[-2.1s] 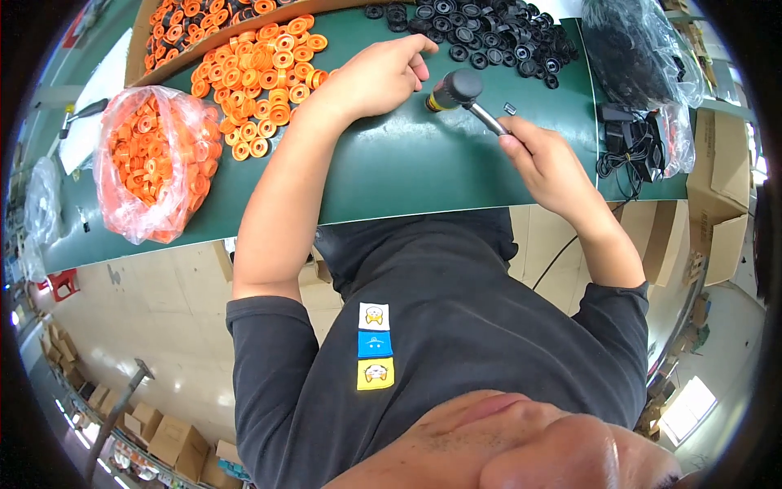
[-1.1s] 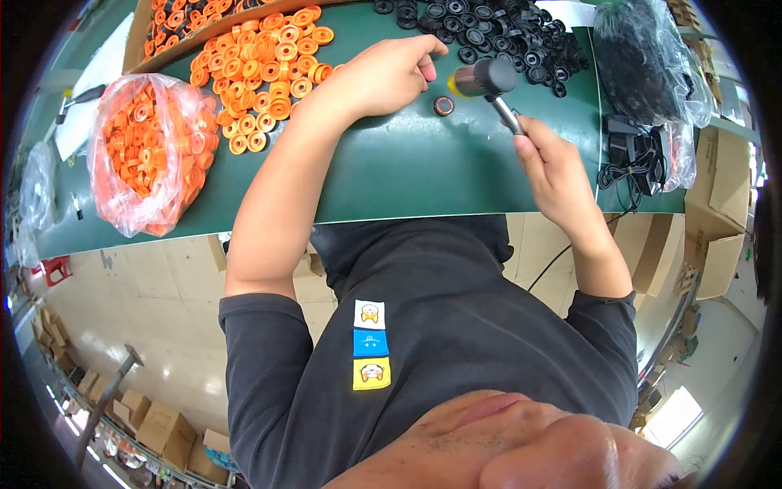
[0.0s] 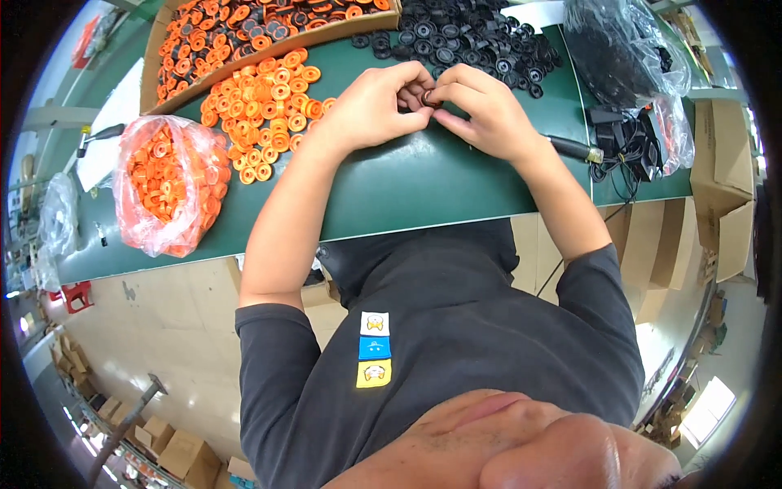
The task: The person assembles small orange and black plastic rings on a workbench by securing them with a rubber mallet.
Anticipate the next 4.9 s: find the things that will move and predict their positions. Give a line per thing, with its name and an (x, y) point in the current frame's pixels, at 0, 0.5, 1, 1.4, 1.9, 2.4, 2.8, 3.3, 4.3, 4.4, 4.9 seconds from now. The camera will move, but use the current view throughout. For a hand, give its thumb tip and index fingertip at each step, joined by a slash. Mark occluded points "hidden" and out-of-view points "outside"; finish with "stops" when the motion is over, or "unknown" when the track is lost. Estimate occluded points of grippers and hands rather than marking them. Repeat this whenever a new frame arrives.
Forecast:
assembled orange and black ring: (430, 98) (438, 78) (438, 88) (437, 82) hidden hidden hidden hidden hidden hidden hidden
orange plastic ring: hidden hidden hidden hidden hidden hidden hidden (417, 70) (434, 78) stops
black plastic ring: hidden hidden hidden hidden hidden hidden (439, 93) (448, 71) (450, 77) (450, 78) (446, 82)
left hand: (426, 112)/(426, 93) (428, 90)/(428, 71) (433, 97)/(442, 54) (426, 89)/(437, 46) outside (335, 102)/(329, 92) (398, 58)/(389, 51) (420, 72)/(422, 58) (436, 85)/(438, 64) (437, 88)/(440, 65) (439, 93)/(445, 68)
right hand: (441, 117)/(435, 96) (448, 89)/(446, 72) (436, 103)/(437, 86) (435, 98)/(437, 82) (443, 77)/(444, 59) (429, 107)/(423, 76) (441, 105)/(431, 85) (445, 89)/(440, 65) (449, 90)/(449, 61) (449, 91)/(450, 60) (445, 99)/(446, 68)

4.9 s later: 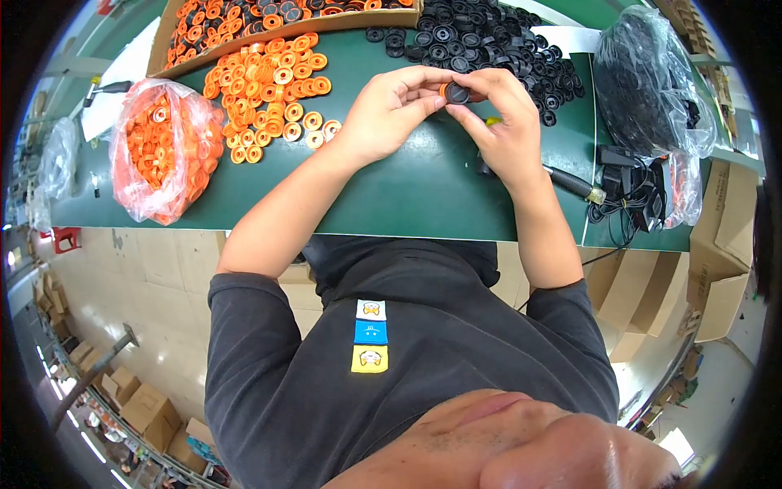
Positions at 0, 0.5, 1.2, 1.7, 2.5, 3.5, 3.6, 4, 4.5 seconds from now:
rubber mallet with black and yellow head: (553, 174) (553, 174) (553, 174) (553, 174) (553, 174) (517, 156) (514, 159) (493, 146) (478, 156)
orange plastic ring: (444, 92) (446, 95) (449, 98) (455, 86) (450, 97) (445, 142) stops
black plastic ring: (456, 93) (456, 95) (450, 98) (452, 91) (450, 97) (445, 140) stops
left hand: (445, 103)/(457, 78) (444, 105)/(458, 81) (447, 103)/(454, 81) (442, 100)/(449, 78) (444, 96)/(446, 81) (446, 117)/(448, 112) (445, 110)/(449, 107) (445, 108)/(451, 104) (445, 106)/(452, 99)
right hand: (451, 110)/(458, 79) (451, 113)/(456, 82) (447, 113)/(454, 85) (451, 102)/(453, 76) (461, 92)/(451, 87) (524, 172)/(533, 158) (524, 179)/(530, 163) (508, 179)/(503, 164) (493, 181)/(490, 161)

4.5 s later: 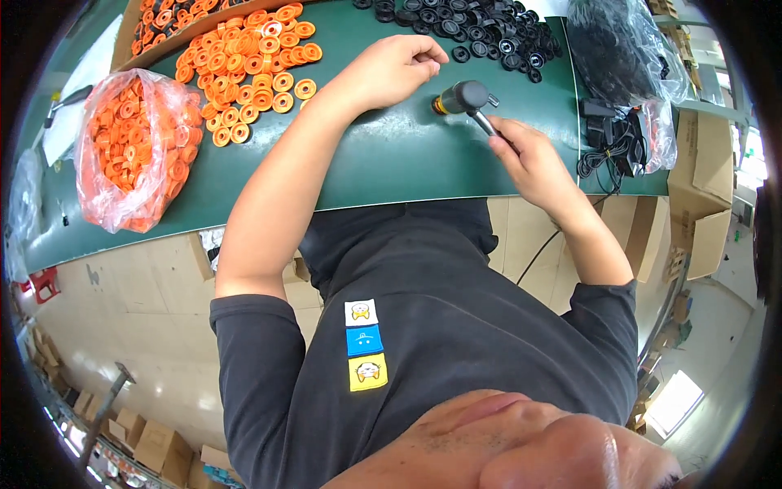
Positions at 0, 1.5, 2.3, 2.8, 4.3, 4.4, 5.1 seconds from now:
rubber mallet with black and yellow head: (475, 114) (493, 111) (516, 99) (566, 137) stops
orange plastic ring: (436, 106) (436, 106) (437, 78) (422, 44) hidden hidden hidden
black plastic ring: (436, 105) (436, 105) (435, 80) (422, 48) hidden hidden hidden
orange plastic ring: hidden hidden hidden hidden (432, 24) (437, 29) (454, 40)
black plastic ring: hidden hidden hidden (452, 52) (455, 37) (463, 35) (473, 38)
left hand: (435, 69)/(440, 63) (421, 86)/(436, 72) (438, 87)/(439, 73) (417, 56)/(429, 41) (431, 20)/(428, 16) (436, 20)/(438, 18) (456, 46)/(456, 25)
right hand: (495, 136)/(487, 118) (498, 143)/(489, 122) (524, 110)/(521, 91) (451, 64)/(450, 45) (455, 52)/(453, 29) (460, 49)/(463, 25) (465, 52)/(474, 29)

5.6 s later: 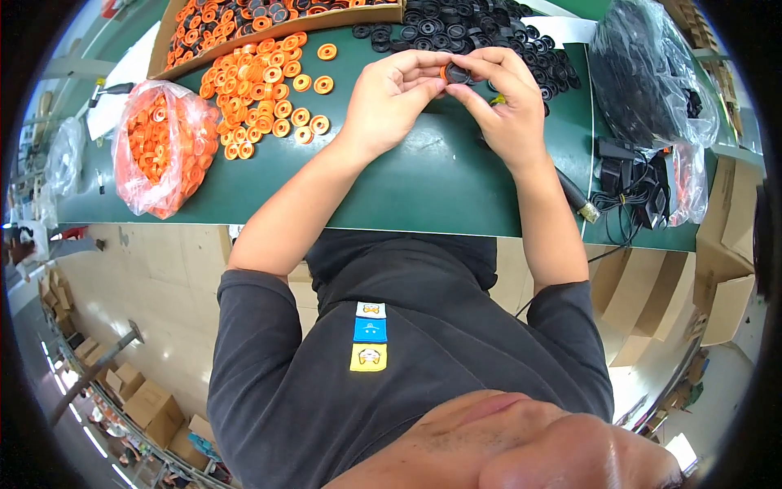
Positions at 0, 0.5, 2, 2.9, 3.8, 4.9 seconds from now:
black plastic ring: (457, 73) (447, 77) (448, 80) (448, 82) (443, 80) (451, 80)
left hand: (445, 83)/(451, 58) (434, 83)/(439, 59) (433, 85)/(439, 63) (429, 86)/(438, 66) (438, 82)/(441, 61) (445, 78)/(446, 65)
right hand: (453, 90)/(458, 59) (446, 93)/(448, 62) (448, 95)/(451, 66) (445, 99)/(449, 69) (442, 95)/(447, 62) (460, 76)/(444, 74)

